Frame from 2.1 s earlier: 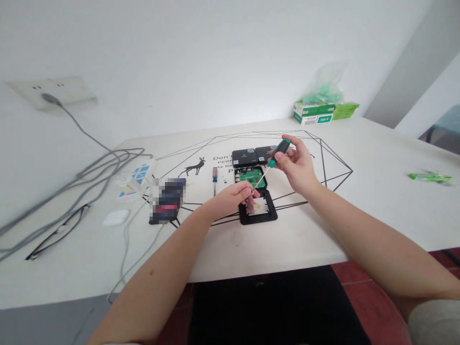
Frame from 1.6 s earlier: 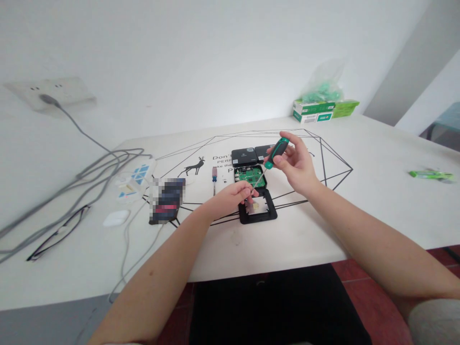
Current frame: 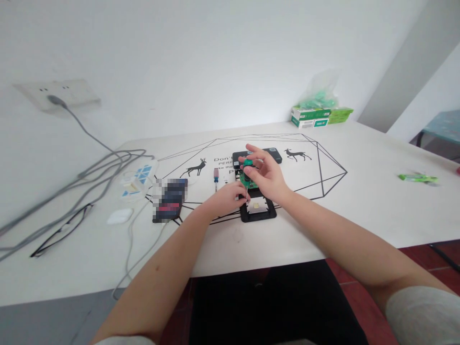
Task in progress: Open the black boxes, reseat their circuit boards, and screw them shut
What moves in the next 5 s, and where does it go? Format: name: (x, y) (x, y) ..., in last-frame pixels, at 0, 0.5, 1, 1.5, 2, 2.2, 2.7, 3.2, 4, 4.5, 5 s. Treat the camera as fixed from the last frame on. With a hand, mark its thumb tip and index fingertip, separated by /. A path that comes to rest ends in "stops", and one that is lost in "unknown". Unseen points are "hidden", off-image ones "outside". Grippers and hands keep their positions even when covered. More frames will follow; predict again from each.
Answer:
left hand: (245, 199)/(249, 204) (222, 181)/(224, 183) (219, 185)/(223, 183) (222, 185)/(224, 182) (222, 186)/(223, 180) (230, 187)/(222, 176) (234, 189)/(223, 178) (225, 186)/(226, 181) (225, 181)/(228, 183) (235, 171)/(237, 179) (238, 177)/(234, 185)
right hand: (246, 169)/(246, 161) (240, 170)/(251, 162) (249, 165)/(239, 163) (249, 168)/(240, 163) (250, 167)/(246, 160) (244, 173)/(255, 162) (246, 172)/(249, 162) (255, 164)/(246, 159) (248, 171)/(249, 161) (244, 171)/(244, 161) (248, 169)/(244, 158)

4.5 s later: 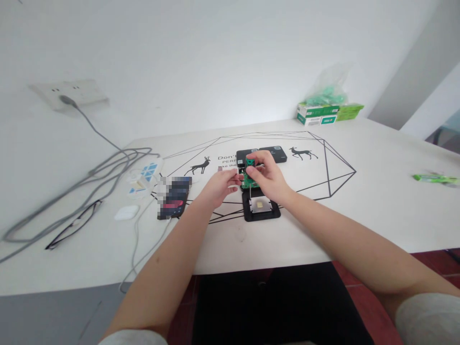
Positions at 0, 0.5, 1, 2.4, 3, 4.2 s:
green and black screwdriver: (249, 170) (250, 169) (252, 169) (268, 155) stops
left hand: (238, 170)/(240, 177) (241, 176)/(237, 184) (242, 176)/(242, 181) (247, 182)/(244, 188) (247, 183)/(244, 189) (249, 183)/(247, 192)
right hand: (247, 169)/(247, 160) (252, 167)/(248, 156) (248, 171)/(247, 158) (265, 156)/(279, 141) (267, 155)/(281, 139) (266, 155)/(276, 139)

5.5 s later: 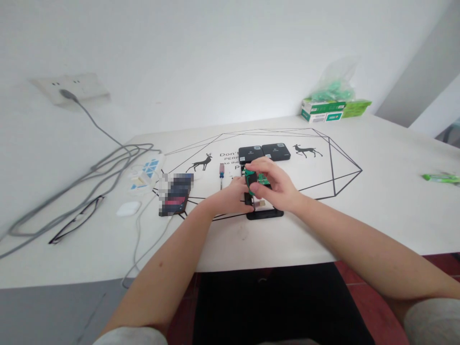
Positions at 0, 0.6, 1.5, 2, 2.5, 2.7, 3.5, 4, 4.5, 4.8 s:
left hand: (251, 206)/(258, 199) (234, 185)/(230, 169) (236, 184)/(231, 172) (235, 184)/(228, 172) (235, 184)/(229, 173) (235, 184)/(230, 173) (235, 185)/(229, 173) (235, 184)/(227, 171) (230, 181)/(229, 172) (229, 181)/(232, 178)
right hand: (252, 186)/(246, 172) (252, 180)/(250, 168) (251, 183)/(258, 168) (250, 181)/(254, 167) (259, 170)/(252, 164) (251, 179)/(253, 166) (253, 179)/(259, 168) (251, 180)/(254, 167) (255, 175)/(258, 167) (254, 179)/(257, 169)

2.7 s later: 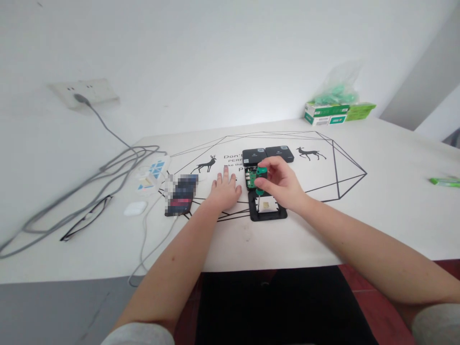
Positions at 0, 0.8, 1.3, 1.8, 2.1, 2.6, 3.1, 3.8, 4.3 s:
green and black screwdriver: (261, 182) (263, 182) (262, 183) (262, 181) (261, 183) (259, 184) (253, 180) (275, 155) (276, 155)
left hand: (239, 186)/(234, 175) (239, 186)/(233, 175) (239, 186)/(231, 173) (234, 183)/(233, 173) (233, 183)/(236, 179) (232, 180)/(234, 179) (232, 178)/(233, 178) (253, 194)/(255, 195) (262, 195)/(256, 193)
right hand: (256, 181)/(258, 167) (258, 181)/(264, 170) (256, 181)/(259, 169) (261, 177)/(263, 168) (260, 180)/(262, 171) (254, 183)/(254, 172) (251, 186)/(247, 166) (271, 153)/(281, 135) (272, 154)/(280, 137)

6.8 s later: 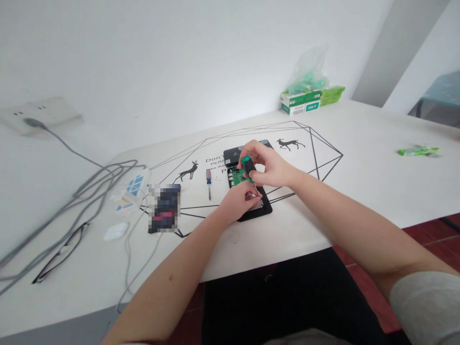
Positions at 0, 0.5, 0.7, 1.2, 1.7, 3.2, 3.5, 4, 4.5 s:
green and black screwdriver: (252, 168) (255, 168) (256, 168) (260, 171) (257, 168) (260, 165) (253, 171) (255, 167) (254, 171)
left hand: (257, 199)/(259, 199) (258, 200)/(262, 200) (257, 200)/(262, 198) (257, 200)/(262, 199) (242, 190)/(240, 177) (246, 198)/(228, 182) stops

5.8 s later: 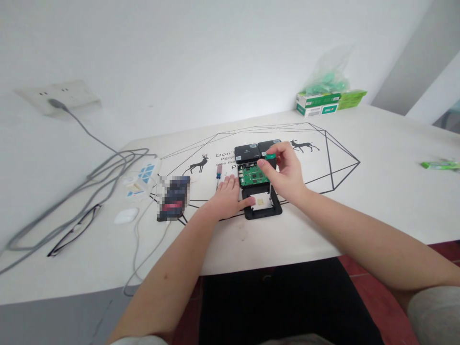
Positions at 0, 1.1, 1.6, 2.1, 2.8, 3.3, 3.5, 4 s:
green and black screwdriver: (271, 164) (267, 163) (294, 167) (294, 165) stops
black box lid with metal plate: (262, 201) (262, 201) (262, 201) (262, 202) (228, 167) (225, 167) (226, 166) (245, 175)
black box base with green circuit board: (254, 173) (254, 173) (254, 173) (254, 173) (254, 175) (256, 185) (257, 187) (257, 190)
left hand: (255, 197)/(237, 178) (253, 199)/(238, 177) (252, 197)/(237, 174) (265, 211)/(263, 200) (228, 160)/(229, 163) (219, 159)/(219, 159) (220, 158)/(222, 157) (246, 180)/(235, 155)
right hand: (259, 161)/(268, 155) (260, 156)/(263, 152) (285, 158)/(287, 159) (270, 164)/(274, 162) (257, 177)/(258, 171) (259, 193)/(254, 177) (257, 193)/(253, 177) (251, 200)/(239, 161)

